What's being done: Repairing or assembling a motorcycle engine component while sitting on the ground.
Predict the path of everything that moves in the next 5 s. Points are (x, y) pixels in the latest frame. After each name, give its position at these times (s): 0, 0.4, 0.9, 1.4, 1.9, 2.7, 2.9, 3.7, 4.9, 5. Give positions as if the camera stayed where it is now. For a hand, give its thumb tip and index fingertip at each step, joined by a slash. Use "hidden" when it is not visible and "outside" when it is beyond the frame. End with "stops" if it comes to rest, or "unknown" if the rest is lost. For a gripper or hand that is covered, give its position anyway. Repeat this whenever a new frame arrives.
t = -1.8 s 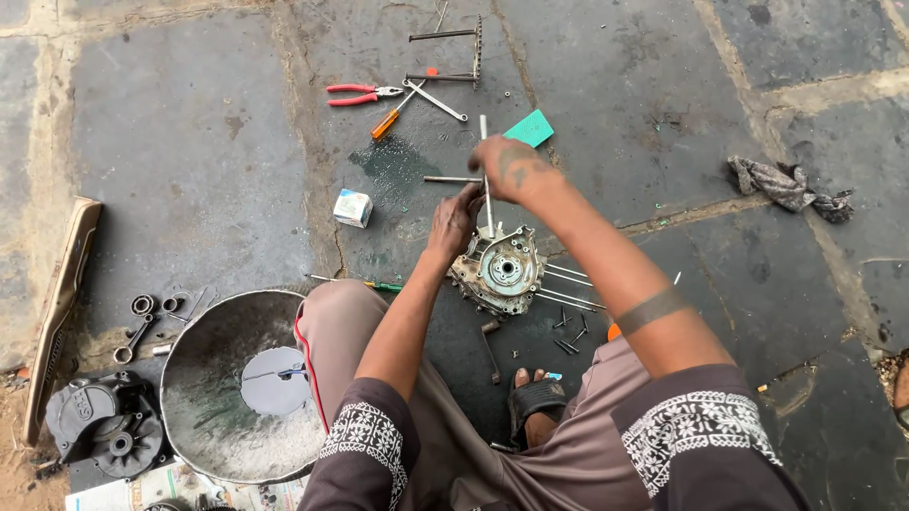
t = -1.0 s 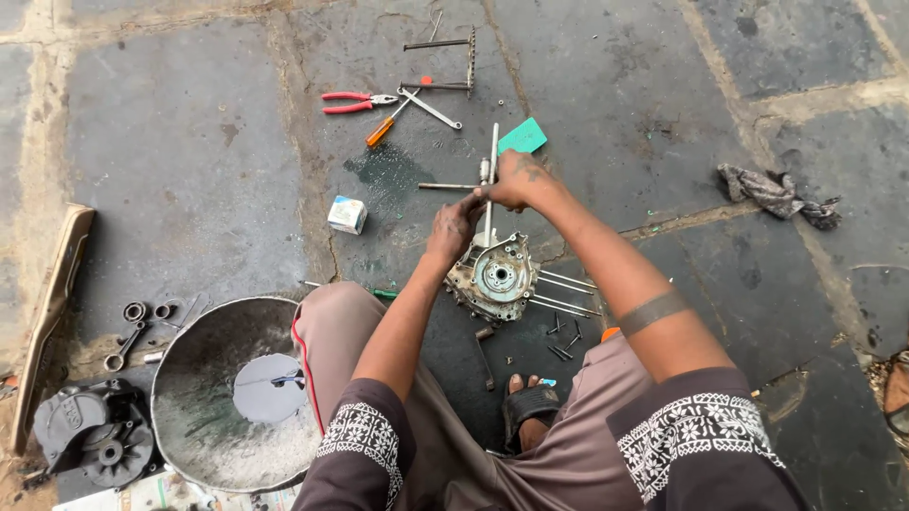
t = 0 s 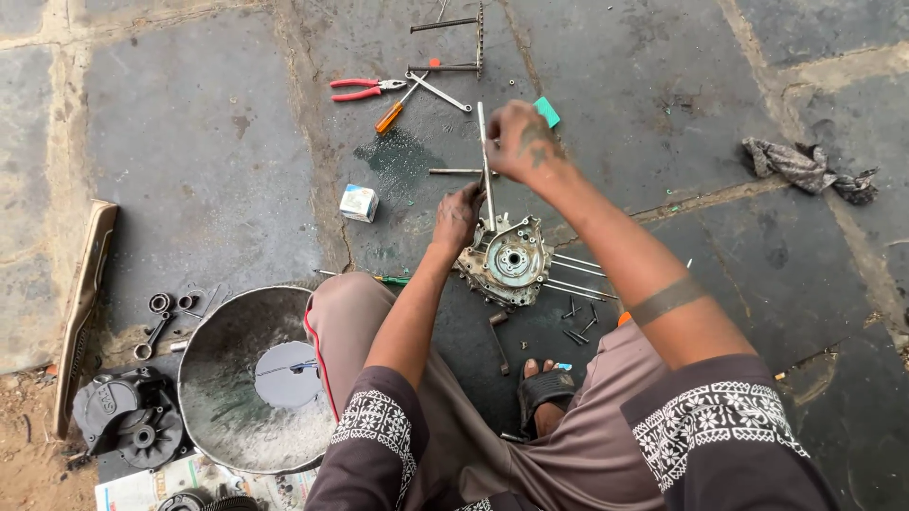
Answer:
steel T-handle socket wrench: (486, 168) (482, 185) (487, 168) (487, 172) (510, 160) (493, 153) (501, 157) (501, 162) (489, 184) (492, 185)
left hand: (485, 192)/(483, 188) (488, 194)/(485, 189) (488, 196)/(483, 192) (486, 196)/(483, 191) (469, 233)/(463, 201) (491, 170)/(491, 160) (498, 173)/(495, 167) (491, 180)/(493, 170) (497, 196)/(491, 186) (496, 196)/(493, 186)
right hand: (489, 159)/(487, 151) (499, 170)/(495, 170) (490, 178)/(499, 163) (474, 175)/(503, 155) (511, 160)/(517, 147) (502, 138)/(487, 133) (484, 160)/(506, 157) (491, 161)/(511, 169) (478, 156)/(516, 172) (485, 172)/(517, 180)

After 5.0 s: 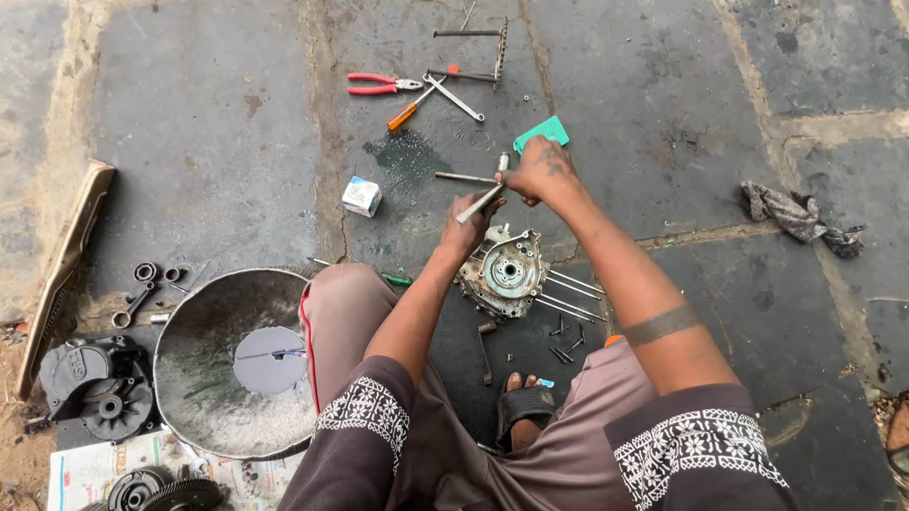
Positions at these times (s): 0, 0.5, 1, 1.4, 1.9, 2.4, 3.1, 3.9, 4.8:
steel T-handle socket wrench: (497, 190) (494, 196) (538, 170) (652, 191) (703, 210) (636, 205) (550, 191) (530, 198) (534, 201)
left hand: (499, 201)/(497, 191) (487, 224)/(477, 210) (472, 239)/(465, 233) (489, 228)/(479, 224) (557, 345)/(543, 336) (553, 274)/(547, 270) (537, 219)/(535, 213) (538, 219)/(538, 212) (533, 216)/(530, 212)
right hand: (493, 176)/(524, 188) (508, 189)/(504, 191) (541, 159)/(546, 155) (661, 171)/(673, 188) (725, 196)/(734, 199) (644, 188)/(655, 189) (545, 192)/(552, 188) (544, 202)/(542, 195) (542, 174)/(562, 183)

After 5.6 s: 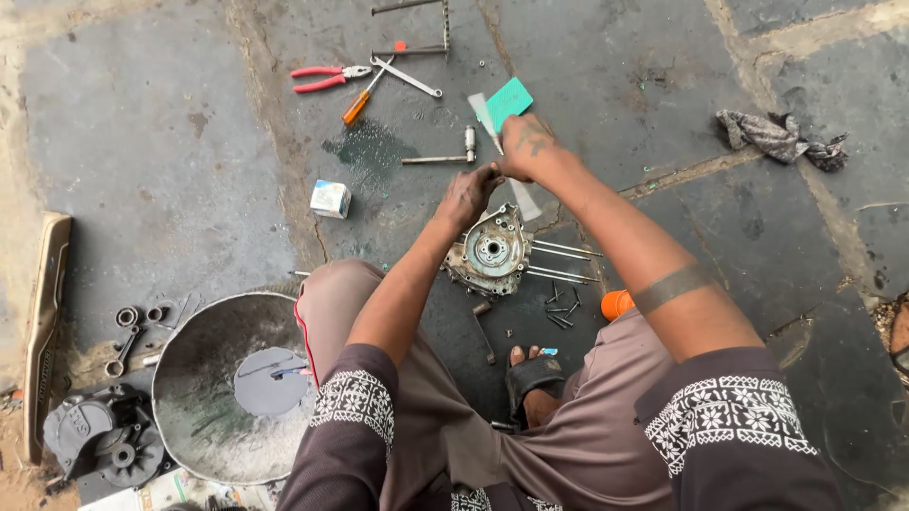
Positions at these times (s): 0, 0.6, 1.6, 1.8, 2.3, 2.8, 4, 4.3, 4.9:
left hand: (502, 177)/(497, 172) (502, 181)/(499, 175) (496, 171)/(496, 167) (491, 175)/(497, 168) (504, 159)/(500, 154) (505, 164)/(502, 158) (502, 169)/(501, 163) (507, 180)/(505, 170) (502, 184)/(501, 178)
right hand: (494, 162)/(514, 154) (502, 171)/(521, 167) (503, 151)/(504, 143) (487, 156)/(518, 160) (503, 131)/(514, 134) (510, 149)/(504, 144) (500, 158)/(515, 150) (512, 146)/(516, 142) (513, 153)/(509, 147)

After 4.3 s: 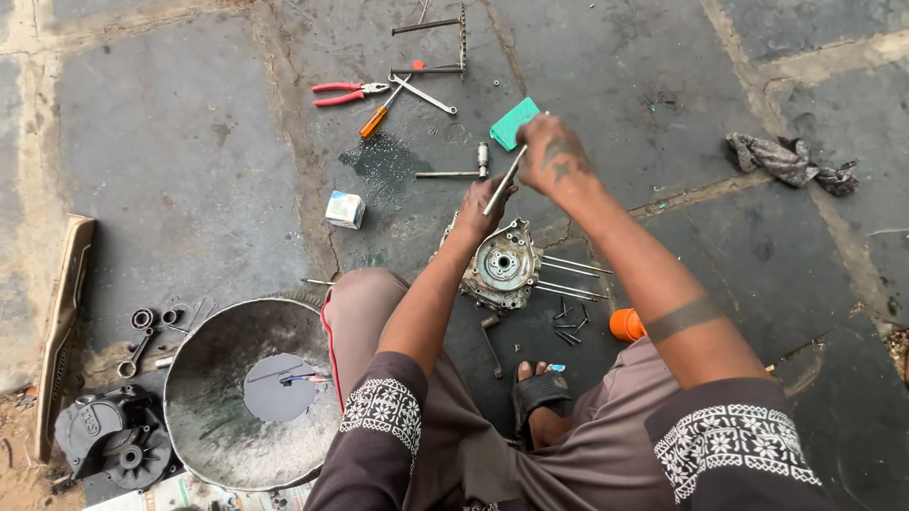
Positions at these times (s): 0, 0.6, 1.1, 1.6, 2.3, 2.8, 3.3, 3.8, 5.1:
steel T-handle socket wrench: (516, 163) (511, 174) (514, 185) (510, 178) (511, 173) (504, 180) (507, 162) (510, 172) (514, 177)
right hand: (518, 156)/(522, 152) (520, 163)/(515, 157) (529, 169)/(519, 165) (524, 174)/(520, 169) (515, 175)/(507, 166) (518, 166)/(515, 165) (509, 174)/(519, 167) (499, 170)/(527, 169) (507, 180)/(526, 169)

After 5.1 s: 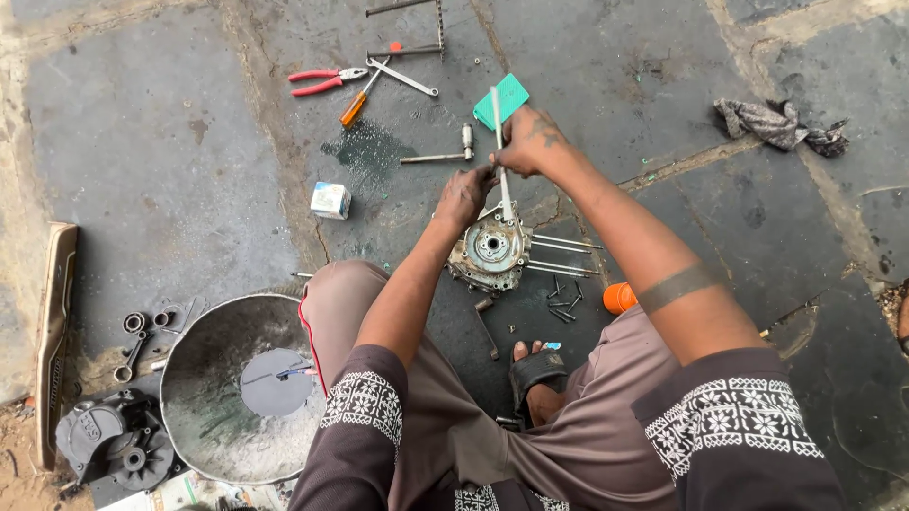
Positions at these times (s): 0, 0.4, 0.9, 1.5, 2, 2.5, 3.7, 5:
steel T-handle socket wrench: (501, 156) (485, 153) (506, 161) (485, 147) (500, 161) (491, 165) (485, 178) (608, 149)
left hand: (495, 179)/(491, 174) (492, 169)/(488, 164) (498, 173)/(497, 166) (498, 177)/(492, 173) (501, 177)/(497, 175) (496, 180)/(489, 178) (466, 212)/(466, 197) (566, 312)/(564, 312)
right hand: (494, 160)/(512, 148) (487, 141)/(503, 141) (505, 150)/(500, 143) (491, 145)/(484, 139) (500, 154)/(494, 155) (500, 160)/(494, 157) (507, 175)/(501, 175) (598, 136)/(622, 123)

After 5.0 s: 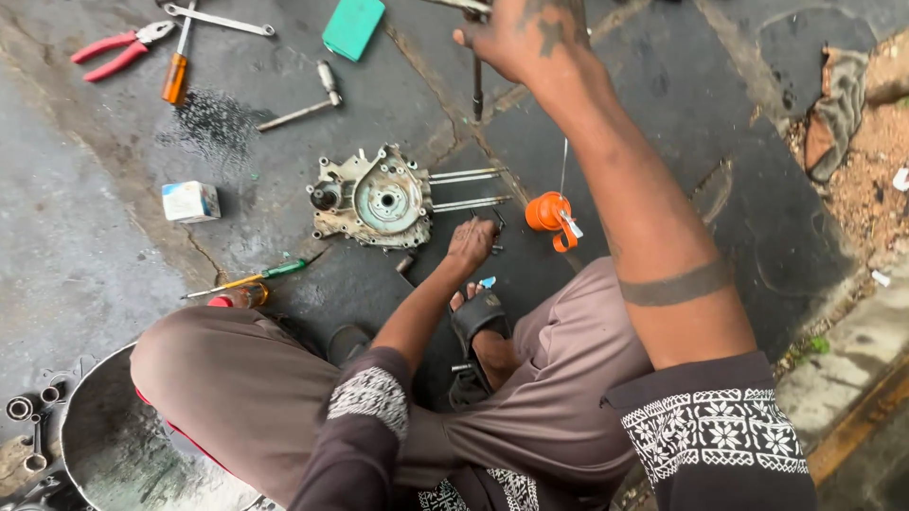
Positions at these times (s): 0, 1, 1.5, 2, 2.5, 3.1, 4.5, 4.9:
steel T-handle socket wrench: (477, 50) (416, 90) (415, 101) (410, 128) (423, 115) (418, 119) (423, 114) (410, 112)
left hand: (492, 230)/(491, 231) (415, 124)/(410, 107) (413, 129)/(414, 118) (411, 136)/(412, 126) (420, 134)/(421, 130) (418, 138)/(414, 135) (419, 132)/(415, 120) (416, 134)/(413, 125)
right hand: (460, 36)/(484, 11) (408, 91)/(417, 85) (404, 106)/(417, 99) (417, 115)/(413, 113) (403, 125)/(439, 128) (401, 134)/(430, 109) (417, 107)/(407, 107) (416, 123)/(417, 108)

